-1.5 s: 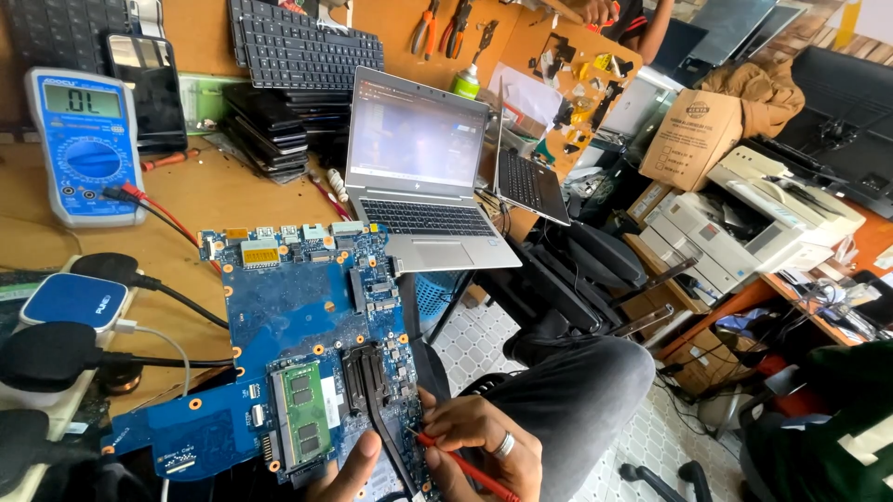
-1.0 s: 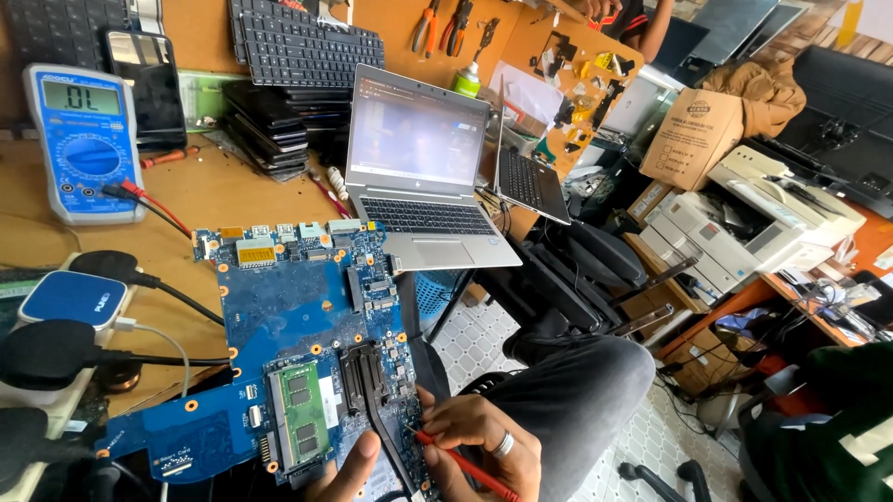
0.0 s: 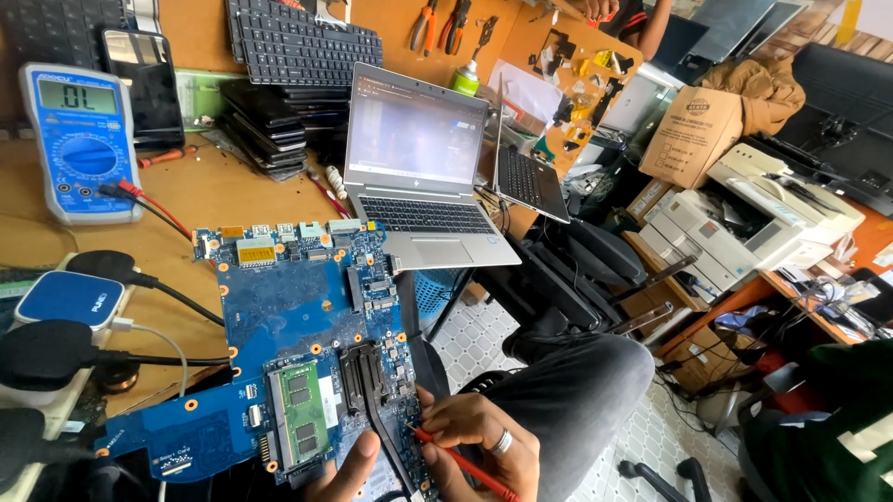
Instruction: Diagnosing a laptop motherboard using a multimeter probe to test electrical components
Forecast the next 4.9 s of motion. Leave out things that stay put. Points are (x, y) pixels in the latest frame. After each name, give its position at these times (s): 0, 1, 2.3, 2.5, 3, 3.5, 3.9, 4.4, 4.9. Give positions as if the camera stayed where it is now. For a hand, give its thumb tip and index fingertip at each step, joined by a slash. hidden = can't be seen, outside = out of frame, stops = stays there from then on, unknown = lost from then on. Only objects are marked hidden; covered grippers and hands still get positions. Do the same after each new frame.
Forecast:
left hand: outside/(372, 445) outside/(370, 440) outside/(370, 443) (400, 500)/(368, 441) (404, 491)/(368, 438) outside/(367, 445) (399, 489)/(367, 441) (420, 480)/(362, 434) (375, 429)/(394, 406)

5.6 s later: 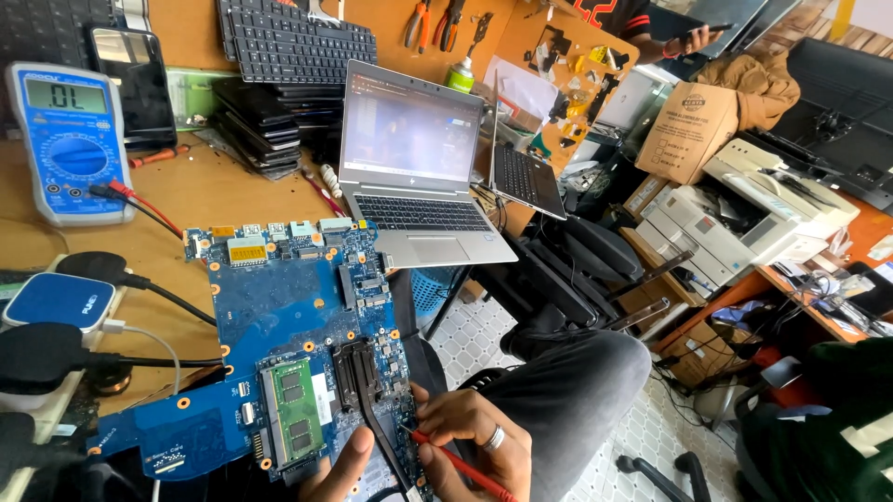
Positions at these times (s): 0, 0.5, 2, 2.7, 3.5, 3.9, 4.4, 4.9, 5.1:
left hand: (381, 477)/(362, 427) outside/(364, 442) (367, 429)/(364, 396) (367, 426)/(350, 392) outside/(364, 442) (366, 420)/(401, 390) (365, 422)/(401, 392) (376, 466)/(383, 418) (368, 419)/(404, 390)

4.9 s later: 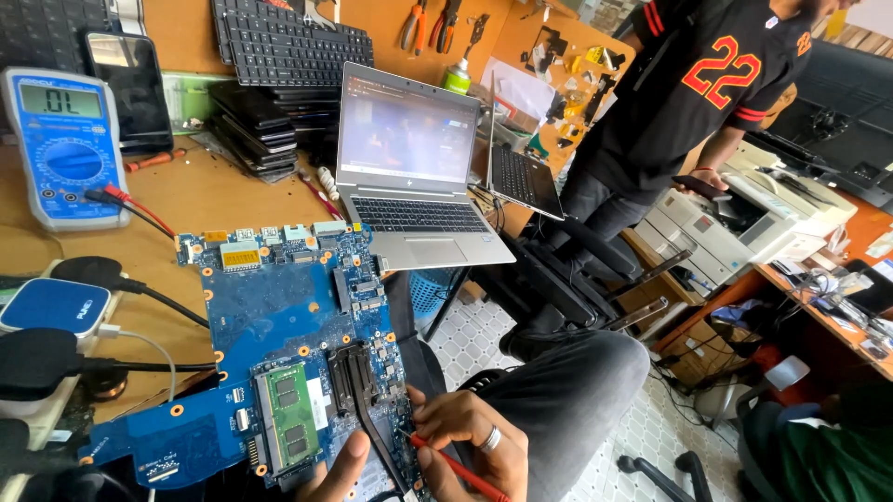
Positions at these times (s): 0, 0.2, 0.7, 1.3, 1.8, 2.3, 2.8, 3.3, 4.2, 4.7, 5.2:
left hand: (372, 469)/(379, 420) (363, 422)/(400, 392) outside/(360, 440) (387, 501)/(359, 445) (388, 498)/(363, 446) (402, 487)/(363, 444) (389, 498)/(361, 444) outside/(360, 441) (400, 497)/(355, 442) (387, 501)/(359, 448) (379, 492)/(367, 446)

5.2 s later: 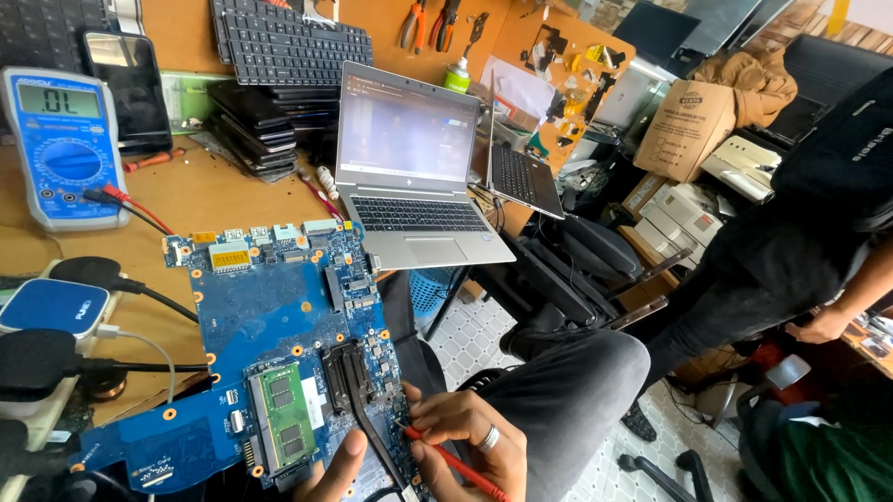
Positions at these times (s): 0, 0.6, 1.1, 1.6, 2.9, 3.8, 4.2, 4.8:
left hand: (379, 490)/(368, 444) (365, 422)/(399, 398) (387, 494)/(362, 441) outside/(366, 448) (376, 480)/(365, 445) (390, 496)/(361, 441) outside/(364, 448) (379, 488)/(359, 443)

